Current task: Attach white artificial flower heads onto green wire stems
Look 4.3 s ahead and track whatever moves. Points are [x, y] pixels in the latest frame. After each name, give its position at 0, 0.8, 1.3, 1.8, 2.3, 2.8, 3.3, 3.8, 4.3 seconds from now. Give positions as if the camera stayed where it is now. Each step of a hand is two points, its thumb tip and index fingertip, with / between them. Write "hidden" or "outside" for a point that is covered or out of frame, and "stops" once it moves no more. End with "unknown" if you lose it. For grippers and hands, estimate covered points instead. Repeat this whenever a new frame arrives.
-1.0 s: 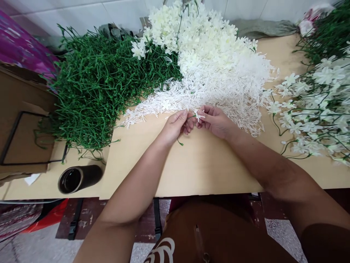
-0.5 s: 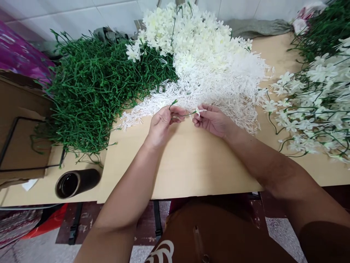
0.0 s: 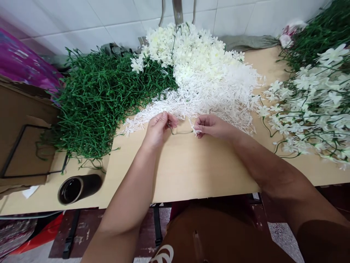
green wire stem with white flower: [179, 133] [190, 142] [190, 140] [177, 134] [177, 135] [174, 136] stops
white artificial flower head: hidden hidden [188, 100] [178, 104] [173, 115] [169, 114] [168, 112] [170, 114] [170, 115]
left hand: [169, 107]/[175, 122] [186, 121]/[189, 131] [185, 122]/[189, 125] [173, 112]/[175, 122] [164, 117]/[167, 113] [158, 104]/[158, 104] [170, 110]/[167, 109] [173, 112]/[170, 111] [172, 110]/[166, 113]
right hand: [192, 129]/[197, 131] [182, 106]/[180, 105] [187, 104]/[187, 104] [176, 105]/[177, 108] [174, 116]/[176, 118] stops

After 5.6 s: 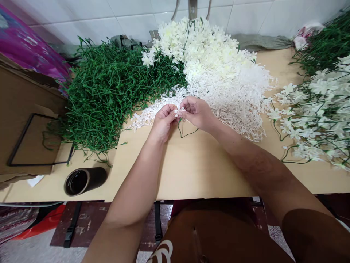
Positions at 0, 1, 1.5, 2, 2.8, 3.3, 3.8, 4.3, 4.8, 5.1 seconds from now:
green wire stem with white flower: [183, 136] [183, 134] [180, 137] [174, 139] [173, 142] [173, 143] [176, 140] [177, 135] stops
white artificial flower head: [179, 113] [185, 112] [184, 115] [183, 117] [186, 120] [187, 121] [186, 119] [185, 114] stops
left hand: [184, 108]/[176, 112] [187, 116]/[183, 126] [188, 116]/[180, 127] [188, 118]/[177, 128] [189, 122]/[174, 131] [192, 124]/[178, 133] [186, 122]/[179, 130] [189, 112]/[182, 125] [189, 109]/[179, 124] [189, 111]/[179, 125]
right hand: [171, 115]/[181, 111] [179, 112]/[187, 112] [177, 115]/[186, 113] [181, 122]/[187, 116] [185, 125]/[187, 121] [184, 129]/[187, 123] [187, 125]/[186, 121] [183, 118]/[187, 115] stops

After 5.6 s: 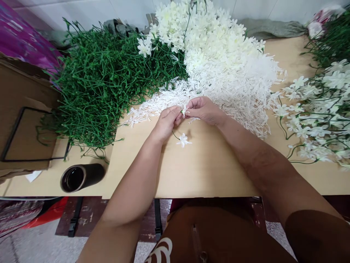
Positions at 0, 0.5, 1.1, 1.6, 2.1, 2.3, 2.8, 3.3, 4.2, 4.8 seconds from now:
green wire stem with white flower: [174, 134] [173, 133] [172, 133] [173, 134] [174, 127] [171, 130] [176, 98] hidden hidden hidden
white artificial flower head: [185, 110] [184, 111] [182, 113] [183, 111] [186, 106] [186, 107] [194, 95] hidden hidden hidden
green wire stem: hidden hidden hidden hidden hidden hidden hidden hidden [177, 61] [198, 50]
left hand: [185, 105]/[175, 119] [183, 108]/[175, 119] [182, 110]/[171, 120] [182, 106]/[176, 118] [181, 97]/[177, 116] [180, 99]/[178, 115] [175, 96]/[176, 108] [183, 99]/[181, 110] stops
right hand: [181, 116]/[186, 112] [180, 115]/[187, 112] [178, 117]/[185, 113] [178, 113]/[186, 111] [183, 106]/[191, 105] [183, 105]/[191, 104] [189, 89]/[200, 92] unknown

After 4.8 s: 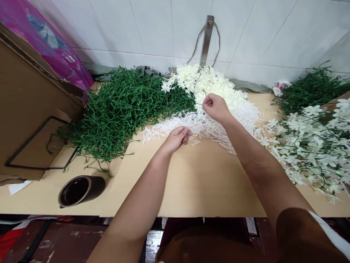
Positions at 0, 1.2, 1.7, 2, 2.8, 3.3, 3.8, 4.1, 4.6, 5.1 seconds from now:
green wire stem: [206, 96] [194, 148] [194, 150] [195, 149] [193, 148] stops
white artificial flower head: hidden hidden hidden hidden hidden hidden hidden hidden [201, 109] [196, 130]
left hand: [193, 127]/[189, 135] [200, 142]/[199, 141] [199, 141]/[199, 142] [200, 141]/[199, 142] [196, 126]/[191, 133] [195, 126]/[191, 132] [190, 126]/[192, 130] [190, 129]/[193, 133] [191, 130]/[194, 131] [199, 129]/[191, 133]
right hand: [204, 106]/[203, 107] [199, 116]/[198, 112] [208, 112]/[209, 112] [209, 109]/[209, 110] [192, 126]/[196, 129] [192, 118]/[198, 121] [200, 115]/[201, 114] [198, 106]/[201, 104] [198, 110]/[200, 114] [197, 131]/[198, 130]

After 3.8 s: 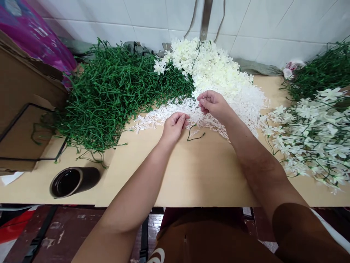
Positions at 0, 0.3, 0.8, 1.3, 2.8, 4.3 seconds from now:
white artificial flower head: hidden hidden [200, 95] [194, 119] stops
left hand: [187, 114]/[189, 118] [188, 118]/[191, 121] [189, 118]/[192, 119] [197, 117]/[189, 122] [198, 122]/[192, 125] [197, 118]/[191, 122]
right hand: [199, 101]/[199, 100] [197, 91]/[201, 89] [197, 95]/[199, 100] [195, 120]/[196, 119] [194, 111]/[198, 114] [192, 120]/[198, 118]

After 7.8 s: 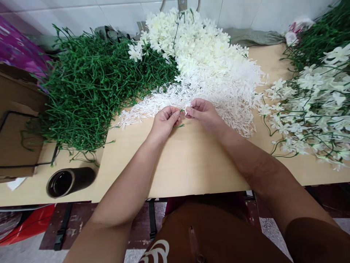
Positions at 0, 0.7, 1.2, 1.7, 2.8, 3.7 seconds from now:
green wire stem: [176, 126] [176, 130] [176, 132] [175, 135] stops
white artificial flower head: [187, 110] [186, 113] [185, 115] [184, 118] [184, 123] [185, 118]
left hand: [187, 109]/[180, 114] [187, 112]/[179, 118] [188, 114]/[180, 120] [189, 120]/[179, 124] [191, 122]/[181, 128] [188, 118]/[180, 127]
right hand: [185, 109]/[191, 111] [177, 116]/[191, 114] [178, 117]/[189, 117] [180, 126]/[188, 120] [184, 131]/[187, 126] [190, 120]/[186, 120]

